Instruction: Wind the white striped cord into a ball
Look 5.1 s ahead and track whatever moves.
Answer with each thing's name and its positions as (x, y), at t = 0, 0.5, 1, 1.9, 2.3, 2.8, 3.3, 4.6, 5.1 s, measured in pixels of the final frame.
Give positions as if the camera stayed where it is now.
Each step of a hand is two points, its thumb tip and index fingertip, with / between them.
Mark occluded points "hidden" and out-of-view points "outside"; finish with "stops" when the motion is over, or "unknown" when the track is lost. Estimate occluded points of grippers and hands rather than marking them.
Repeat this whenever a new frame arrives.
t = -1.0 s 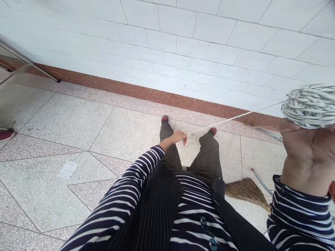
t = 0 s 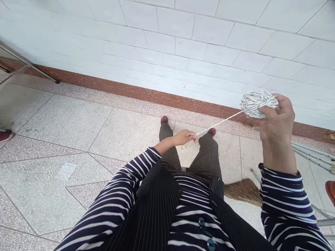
ball of white striped cord: (259, 104) (254, 93) (228, 86) (200, 126) (208, 108) (196, 144) (205, 130) (201, 137) (200, 138)
left hand: (197, 137)/(196, 143) (202, 120)/(206, 110) (207, 123)/(199, 131) (193, 132)/(193, 137) (197, 132)/(191, 139) (195, 134)/(194, 136) (195, 134)/(195, 138) (199, 129)/(199, 131) (199, 131)/(198, 133)
right hand: (261, 109)/(274, 96) (253, 100)/(266, 82) (223, 93)/(230, 77) (204, 132)/(206, 118) (206, 116)/(212, 104) (201, 148)/(198, 136) (208, 137)/(210, 122) (203, 137)/(201, 129) (198, 139)/(200, 132)

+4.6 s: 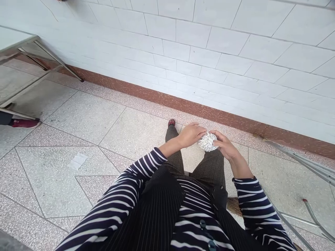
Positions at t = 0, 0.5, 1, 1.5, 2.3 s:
ball of white striped cord: (208, 142) (206, 143) (219, 140) (225, 138) (307, 135)
left hand: (206, 133)/(206, 135) (206, 135)/(205, 137) (195, 134)/(196, 130) (203, 140)/(202, 141) (179, 128)/(180, 132)
right hand: (210, 142)/(208, 134) (204, 143)/(207, 137) (218, 140)/(220, 132) (225, 139)/(225, 130) outside/(318, 127)

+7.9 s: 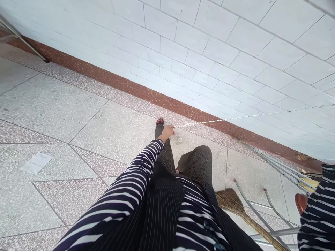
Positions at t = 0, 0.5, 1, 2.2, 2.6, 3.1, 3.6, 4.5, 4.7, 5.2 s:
ball of white striped cord: hidden hidden (273, 83) (218, 122) (217, 123) (199, 139) (196, 146) (206, 140) (198, 151) (197, 152)

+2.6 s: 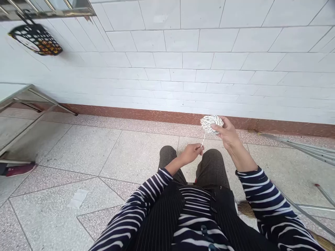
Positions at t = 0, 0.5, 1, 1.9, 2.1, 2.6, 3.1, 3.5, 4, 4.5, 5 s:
ball of white striped cord: (211, 124) (201, 145) (199, 153) (209, 143) (204, 156) (202, 158) (210, 163) (212, 165) (214, 166) (212, 163) (217, 161)
left hand: (202, 148)/(202, 155) (196, 145)/(194, 150) (195, 141)/(195, 145) (200, 148)/(199, 153) (201, 148)/(201, 151) (201, 149)/(201, 150) (200, 153)/(201, 149) (201, 155)/(203, 155) (194, 145)/(195, 146) (189, 138)/(191, 139) (202, 150)/(203, 155)
right hand: (210, 124)/(215, 118) (198, 150)/(198, 139) (204, 157)/(199, 145) (207, 149)/(207, 137) (206, 158)/(201, 148) (200, 159)/(200, 150) (211, 164)/(206, 152) (214, 166)/(207, 154) (216, 167)/(211, 156) (216, 163)/(209, 155) (221, 159)/(210, 149)

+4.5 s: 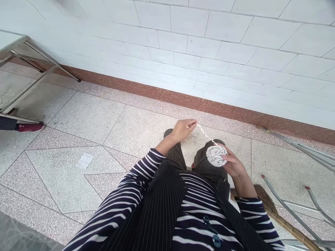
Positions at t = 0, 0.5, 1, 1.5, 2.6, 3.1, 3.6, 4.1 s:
ball of white striped cord: (217, 155) (221, 153) (222, 154) (233, 156) (230, 147) (229, 151) (223, 153) (223, 145)
left hand: (196, 125)/(198, 126) (208, 139)/(207, 145) (215, 143)/(215, 144) (183, 118)/(185, 123) (222, 141)/(216, 145) (205, 133)/(201, 137) (203, 126)/(201, 132) (215, 140)/(218, 140)
right hand: (221, 156)/(214, 145) (228, 153)/(217, 140) (228, 154)/(218, 141) (243, 156)/(233, 142) (233, 148)/(232, 137) (235, 150)/(226, 139) (230, 152)/(223, 140) (230, 144)/(225, 138)

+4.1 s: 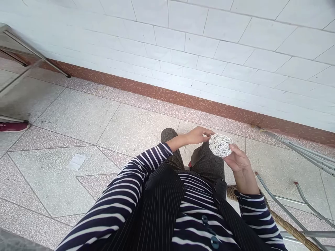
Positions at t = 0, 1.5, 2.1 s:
ball of white striped cord: (221, 145) (227, 142) (243, 141)
left hand: (213, 139)/(216, 140) (211, 137)/(216, 130) (191, 134)/(192, 138)
right hand: (227, 144)/(222, 138) (234, 142)/(231, 132) (254, 144)/(247, 132)

